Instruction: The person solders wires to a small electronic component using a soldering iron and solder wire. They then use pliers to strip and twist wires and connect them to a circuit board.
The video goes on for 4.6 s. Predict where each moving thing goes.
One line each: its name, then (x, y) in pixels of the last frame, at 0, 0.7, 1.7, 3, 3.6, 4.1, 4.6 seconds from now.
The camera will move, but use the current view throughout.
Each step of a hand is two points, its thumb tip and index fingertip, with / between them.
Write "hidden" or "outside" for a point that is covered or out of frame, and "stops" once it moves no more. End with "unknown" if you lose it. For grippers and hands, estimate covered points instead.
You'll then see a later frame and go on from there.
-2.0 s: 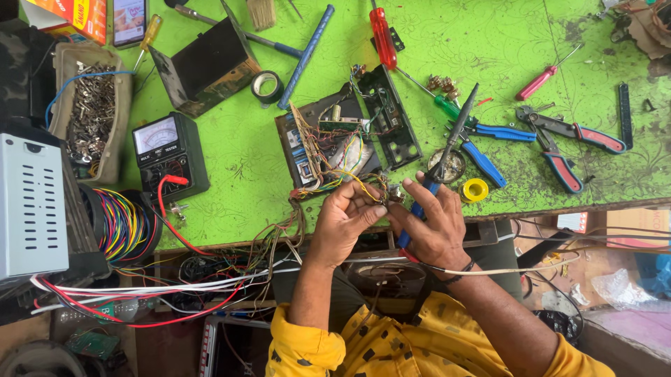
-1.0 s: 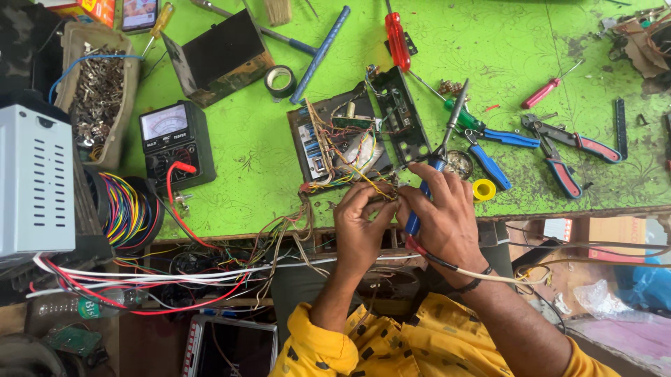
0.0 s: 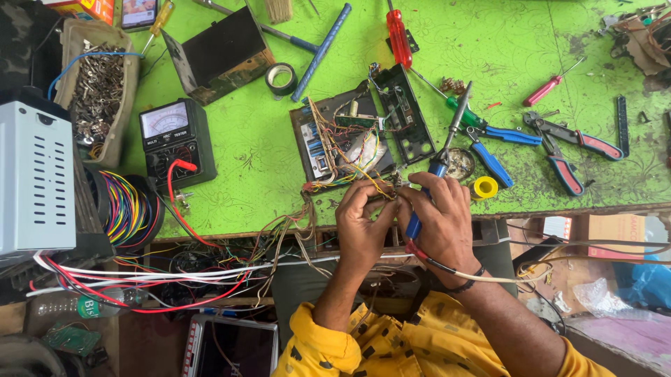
blue-handled soldering iron: (437, 164) (431, 174) (439, 209) (421, 218) stops
small potentiometer with yellow wires: (392, 195) (391, 210) (380, 231) (369, 241) stops
metal potentiometer with dark wires: (401, 183) (402, 199) (395, 227) (383, 232) stops
left hand: (396, 200)/(390, 184) (392, 219)/(389, 206) (380, 243)/(375, 226) (376, 264)/(361, 233) (376, 264)/(364, 236) stops
right hand: (403, 205)/(402, 189) (400, 221)/(401, 212) (392, 249)/(394, 231) (379, 254)/(381, 244) stops

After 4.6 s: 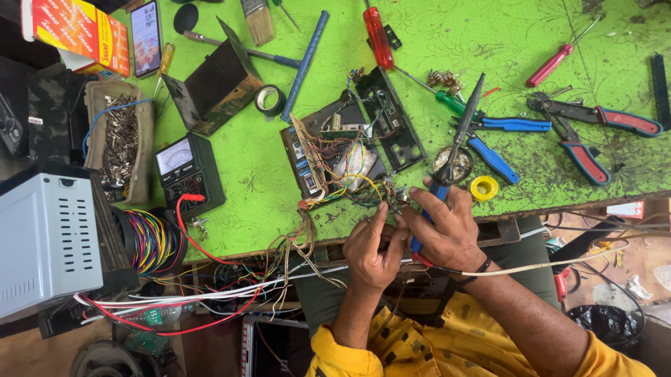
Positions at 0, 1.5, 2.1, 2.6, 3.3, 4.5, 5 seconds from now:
blue-handled soldering iron: (445, 175) (525, 121) (513, 132) (505, 136) (596, 192) (575, 234) (557, 233)
small potentiometer with yellow wires: (393, 207) (466, 172) (439, 185) (370, 215) (405, 219) (415, 208) (417, 208)
metal potentiometer with dark wires: (404, 196) hidden (431, 171) (422, 178) stops
left hand: (401, 229)/(381, 203) (471, 212)/(455, 182) (452, 204)/(419, 159) (370, 223)/(369, 205) (410, 228)/(399, 219) (420, 218)/(417, 192) (421, 218)/(416, 192)
right hand: (403, 216)/(404, 208) (473, 175)/(475, 162) (458, 184)/(461, 169) (457, 182)/(457, 172) (644, 208)/(669, 197) (652, 270)/(661, 239) (633, 254)/(645, 234)

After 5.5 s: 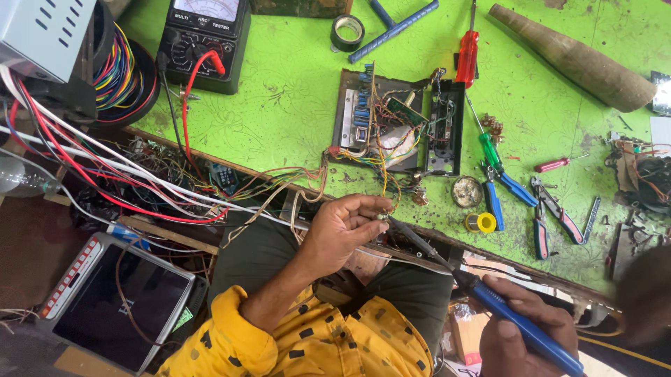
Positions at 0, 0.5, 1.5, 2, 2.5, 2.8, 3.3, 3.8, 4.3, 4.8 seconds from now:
blue-handled soldering iron: (472, 284) (472, 284) (470, 280) (460, 280) (458, 280) (453, 275) (453, 272) (454, 272) (462, 273) (454, 272)
small potentiometer with yellow wires: (382, 217) (381, 216) (376, 215) (370, 216) stops
left hand: (382, 227)/(389, 204) (382, 226)/(389, 203) (381, 224)/(387, 205) (374, 225)/(382, 206) (369, 223)/(380, 201) stops
right hand: (506, 323)/(518, 309) (502, 317)/(516, 313) (509, 316)/(514, 301) (495, 311)/(500, 298) (486, 308)/(495, 295) (478, 302)/(486, 291) (484, 296)/(489, 286) (483, 293)/(486, 284) (498, 303)/(492, 287) (489, 295)/(481, 280)

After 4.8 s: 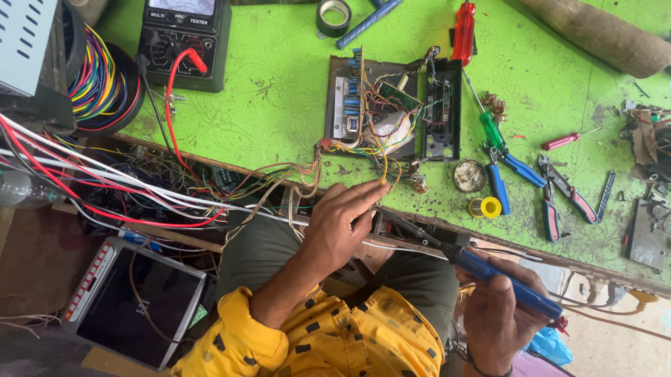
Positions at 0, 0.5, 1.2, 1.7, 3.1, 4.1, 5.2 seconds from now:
blue-handled soldering iron: (464, 259) (463, 257) (462, 253) (457, 254) (459, 294) (448, 296) (445, 289)
small potentiometer with yellow wires: (373, 208) (372, 208) (370, 208) (366, 209) (358, 224) (369, 231) (367, 230)
left hand: (370, 214)/(387, 182) (370, 214)/(385, 183) (369, 214)/(381, 183) (366, 217)/(376, 185) (357, 237)/(362, 210) (369, 242)/(380, 221) (365, 239)/(381, 216)
right hand: (502, 281)/(493, 266) (505, 275)/(492, 263) (510, 265)/(494, 265) (499, 259)/(488, 259) (506, 312)/(484, 310) (490, 312)/(476, 312) (478, 299)/(469, 302)

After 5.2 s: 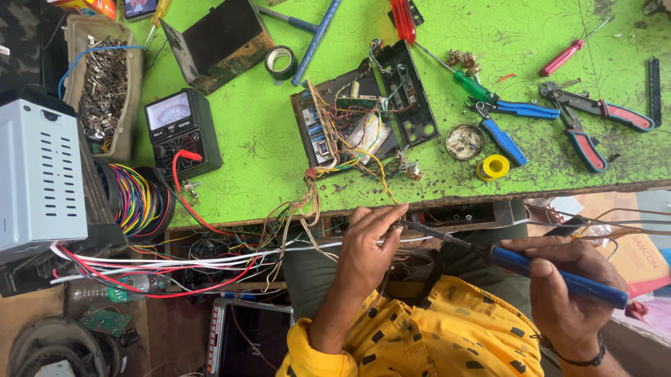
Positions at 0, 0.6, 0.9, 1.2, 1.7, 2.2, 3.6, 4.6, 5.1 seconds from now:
blue-handled soldering iron: (498, 257) (512, 259) (504, 259) (501, 257) (497, 257) (497, 258) (507, 260) (499, 264) (497, 263)
right hand: (537, 257)/(534, 262) (562, 264)/(556, 266) (551, 262)/(545, 268) (548, 260)/(541, 266) (542, 258)/(536, 265) (539, 259)/(536, 265) (555, 265)/(552, 269) (549, 268)/(543, 271) (543, 265)/(538, 271)

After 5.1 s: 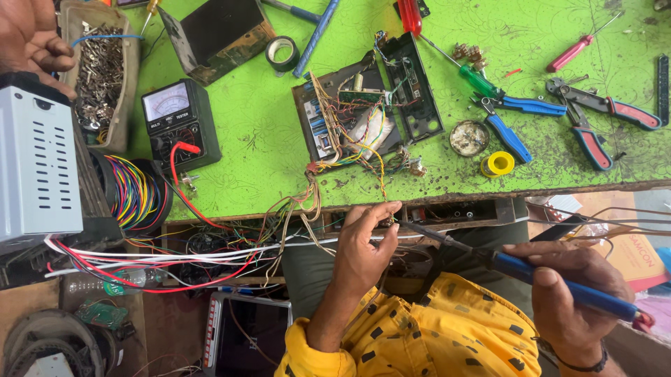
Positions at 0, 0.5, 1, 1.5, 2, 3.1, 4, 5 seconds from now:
blue-handled soldering iron: (496, 261) (507, 259) (508, 258) (507, 258) (508, 257) (517, 258) (509, 278) (494, 274)
left hand: (397, 228)/(396, 204) (397, 227)/(396, 212) (397, 228)/(399, 210) (387, 225)/(394, 209) (389, 224)/(396, 212) (387, 233)/(394, 219) (405, 236)/(406, 213) (401, 239)/(404, 211)
right hand: (542, 263)/(537, 269) (555, 266)/(551, 268) (559, 265)/(553, 267) (556, 266)/(551, 265) (557, 263)/(553, 265) (569, 265)/(565, 274) (561, 292)/(564, 285) (522, 288)/(530, 278)

